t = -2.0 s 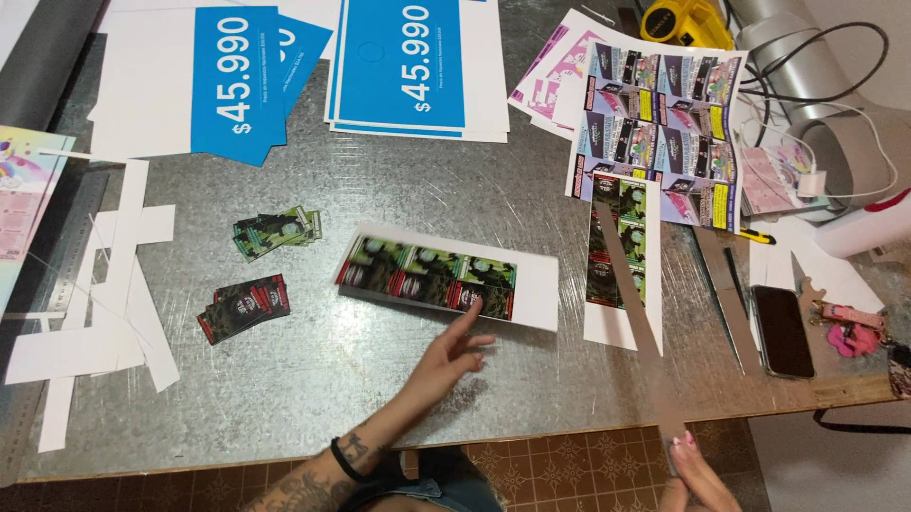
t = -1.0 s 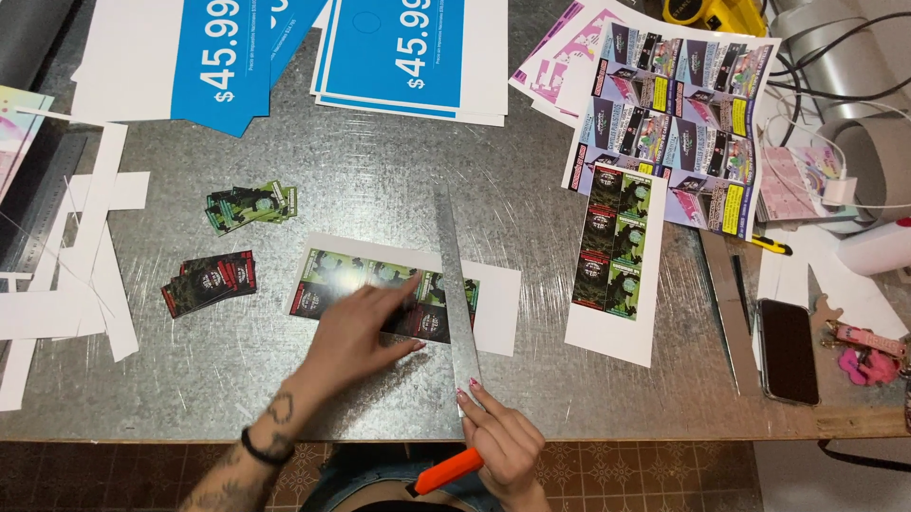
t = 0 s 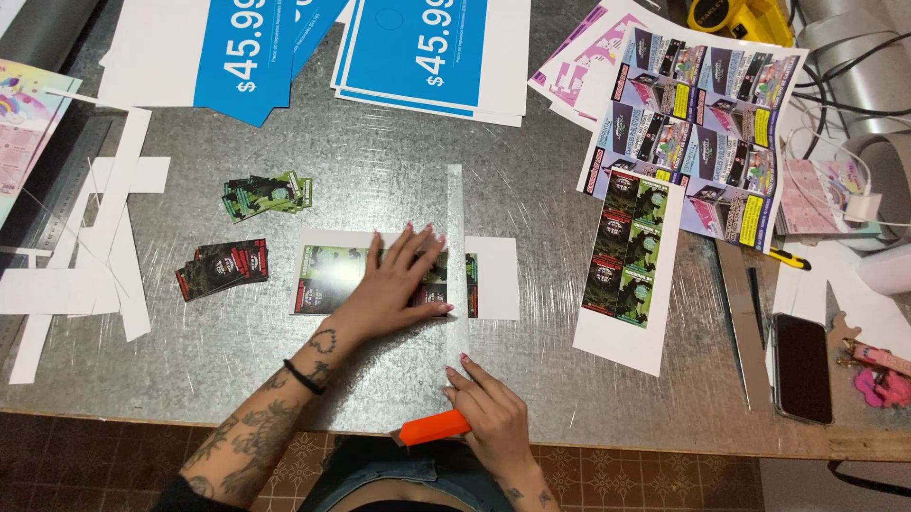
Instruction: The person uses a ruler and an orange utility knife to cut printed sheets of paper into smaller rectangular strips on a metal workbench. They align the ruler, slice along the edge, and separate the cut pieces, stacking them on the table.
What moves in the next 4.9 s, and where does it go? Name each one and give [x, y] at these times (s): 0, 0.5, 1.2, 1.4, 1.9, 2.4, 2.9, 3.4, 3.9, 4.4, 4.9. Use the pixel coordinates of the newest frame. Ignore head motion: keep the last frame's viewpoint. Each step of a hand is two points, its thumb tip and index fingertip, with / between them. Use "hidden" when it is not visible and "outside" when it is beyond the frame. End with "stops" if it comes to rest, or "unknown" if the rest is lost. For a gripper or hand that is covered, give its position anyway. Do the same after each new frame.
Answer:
orange utility knife: [434, 428] [441, 406] [441, 398] [442, 396] [443, 397] [441, 397] [444, 398] [515, 294] [489, 275] [485, 282] [489, 349]
left hand: [451, 309]/[446, 238] [471, 305]/[473, 243] [471, 304]/[477, 245] [471, 306]/[476, 244] [472, 306]/[477, 245] [470, 306]/[475, 246] [473, 307]/[472, 245] [473, 298]/[473, 240] [473, 309]/[473, 223] stops
right hand: [448, 393]/[450, 396] [452, 387]/[465, 392] [456, 384]/[463, 391] [455, 383]/[465, 393] [455, 384]/[465, 389] [456, 384]/[466, 394] [456, 383]/[468, 393] [517, 327]/[521, 313] [493, 304]/[493, 274] [490, 310]/[489, 285] [491, 386]/[501, 348]

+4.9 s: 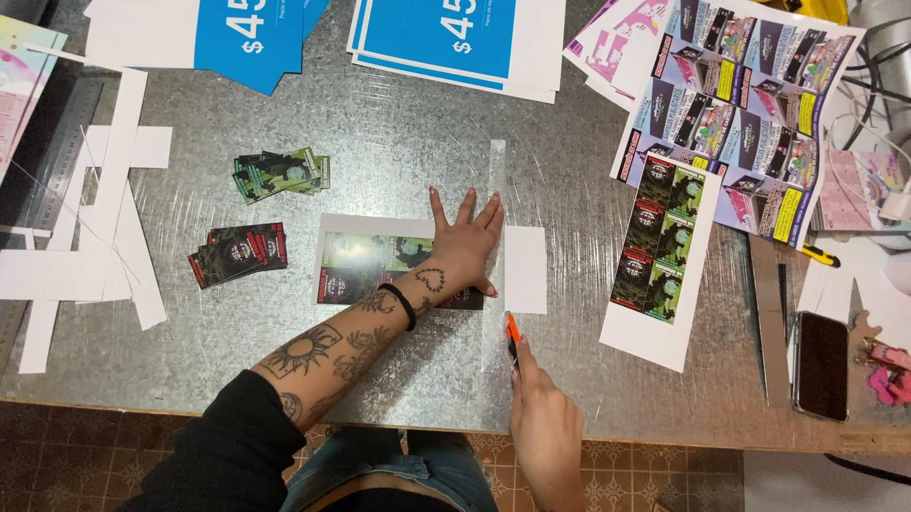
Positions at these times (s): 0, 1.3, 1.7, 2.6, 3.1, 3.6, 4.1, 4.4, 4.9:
green and red printed card sheet: [410, 263] [410, 263] [410, 263] [410, 263] [410, 263] [410, 263] [410, 263] [410, 263] [422, 277]
orange utility knife: [514, 341] [512, 290] [514, 352] [550, 342] [489, 369] [467, 315] [472, 319] [468, 334] [510, 361]
small white paper offcut: hidden hidden [527, 268] [527, 253] [516, 229] [507, 101] hidden hidden hidden
left hand: [494, 300]/[501, 207] [496, 297]/[501, 207] [499, 300]/[502, 206] [495, 303]/[500, 207] [516, 248]/[523, 210] [516, 115]/[504, 144] [59, 204]/[46, 119] [260, 252]/[257, 214] [325, 197]/[353, 224]
right hand: [516, 379]/[526, 340] [518, 327]/[521, 282] [516, 397]/[525, 352] [562, 357]/[558, 323] [487, 352]/[509, 375] [486, 337]/[481, 330] [482, 331]/[472, 306] [473, 348]/[469, 334] [512, 377]/[522, 386]

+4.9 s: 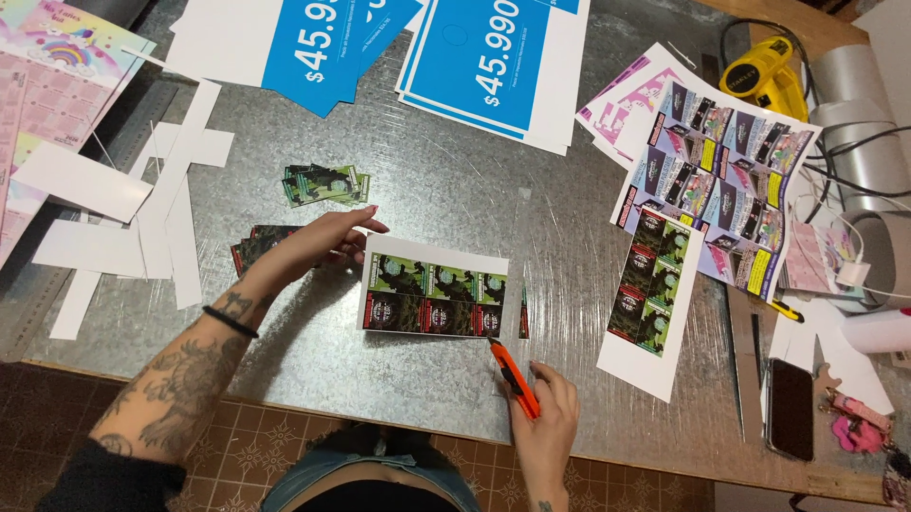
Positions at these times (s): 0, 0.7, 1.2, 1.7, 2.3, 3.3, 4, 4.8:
green and red printed card sheet: [444, 290] [460, 302] [472, 279] [473, 295] [473, 289] stops
metal ruler: [512, 289] [512, 274] [517, 265] [520, 256] [491, 289] [499, 287] stops
orange utility knife: [515, 378] [484, 383] [467, 382] [478, 311] [477, 378] [471, 437] stops
left hand: [374, 207]/[389, 236] [417, 296]/[420, 291] [431, 309]/[437, 297] [456, 388]/[448, 304] [455, 375]/[444, 292] [503, 273]/[510, 235] [508, 296]/[513, 235] [495, 329]/[513, 237]
right hand: [516, 393]/[525, 402] [493, 399]/[491, 403] [478, 399]/[481, 400] [465, 327]/[481, 294] [463, 396]/[477, 349] [478, 440]/[481, 389] [477, 439]/[480, 391] [475, 433]/[482, 391]

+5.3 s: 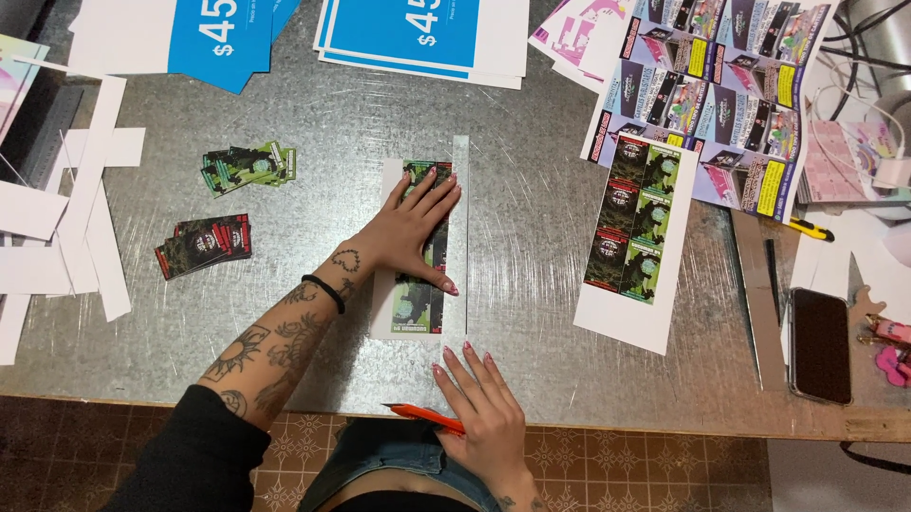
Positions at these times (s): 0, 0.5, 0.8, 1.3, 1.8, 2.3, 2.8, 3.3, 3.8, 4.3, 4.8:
orange utility knife: [427, 417] [428, 414] [428, 414] [428, 415] [429, 415] [430, 415] [430, 413] [431, 412] [431, 412] [531, 314] [487, 179]
right hand: [423, 415]/[434, 365] [417, 418]/[434, 365] [418, 415]/[434, 365] [427, 403]/[437, 365] [426, 403]/[436, 365] [428, 404]/[438, 366] [427, 406]/[438, 365] [426, 409]/[437, 365] [432, 405]/[438, 366] [509, 326]/[514, 312] [495, 208]/[496, 181]

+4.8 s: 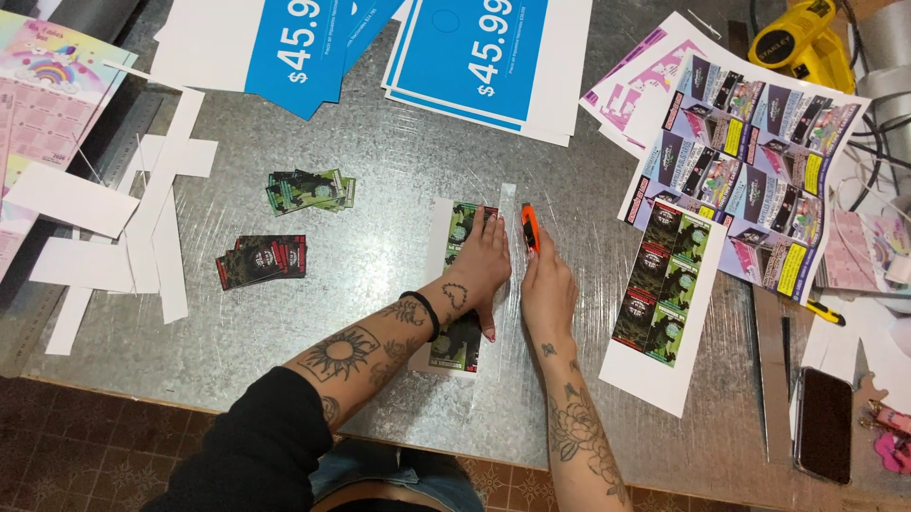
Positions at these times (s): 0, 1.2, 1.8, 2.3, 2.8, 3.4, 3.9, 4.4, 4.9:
orange utility knife: [531, 230] [519, 278] [509, 394] [509, 443] [542, 267] [526, 236] [525, 228] [529, 236] [520, 274]
left hand: [486, 346]/[505, 241] [489, 346]/[507, 241] [486, 352]/[508, 239] [487, 351]/[510, 237] [490, 348]/[509, 239] [490, 345]/[508, 238] [489, 340]/[509, 239] [490, 347]/[509, 238] [490, 321]/[508, 238]
right hand: [536, 259]/[540, 233] [516, 302]/[522, 276] [505, 423]/[519, 385] [504, 474]/[514, 433] [533, 287]/[541, 259] [523, 255]/[530, 230] [525, 249]/[532, 225] [521, 254]/[525, 235] [517, 293]/[525, 272]

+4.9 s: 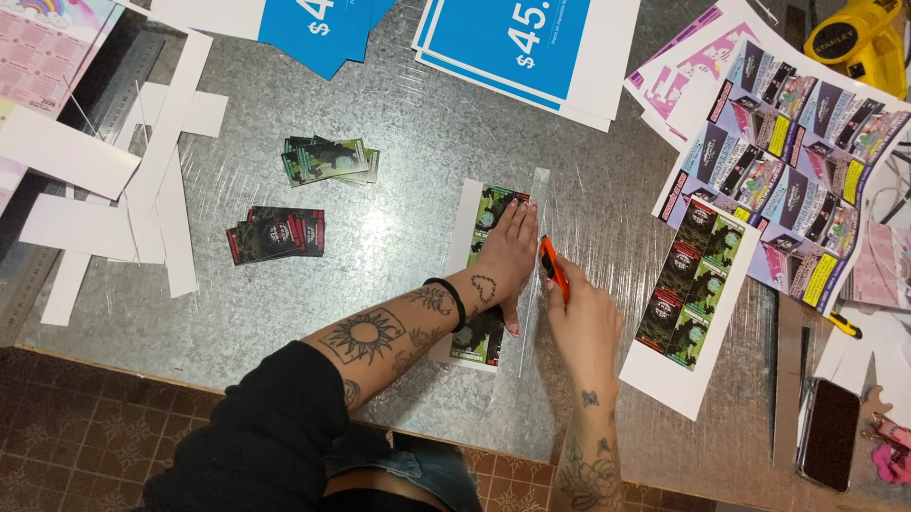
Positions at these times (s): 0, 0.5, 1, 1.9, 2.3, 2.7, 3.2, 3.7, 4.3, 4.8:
orange utility knife: [555, 269] [541, 356] [533, 441] [556, 229] [558, 246] [550, 296] [541, 359] [531, 440] [564, 225] [560, 232]
left hand: [513, 312]/[539, 227] [505, 343]/[539, 226] [506, 341]/[539, 225] [513, 339]/[538, 226] [511, 337]/[539, 227] stops
right hand: [552, 289]/[559, 267] [545, 375]/[550, 342] [529, 464]/[540, 423] [552, 251]/[560, 223] [553, 270]/[555, 243] [552, 323]/[553, 292] [544, 380]/[545, 344] [532, 471]/[540, 425] [561, 248]/[568, 221] [556, 251]/[558, 228]

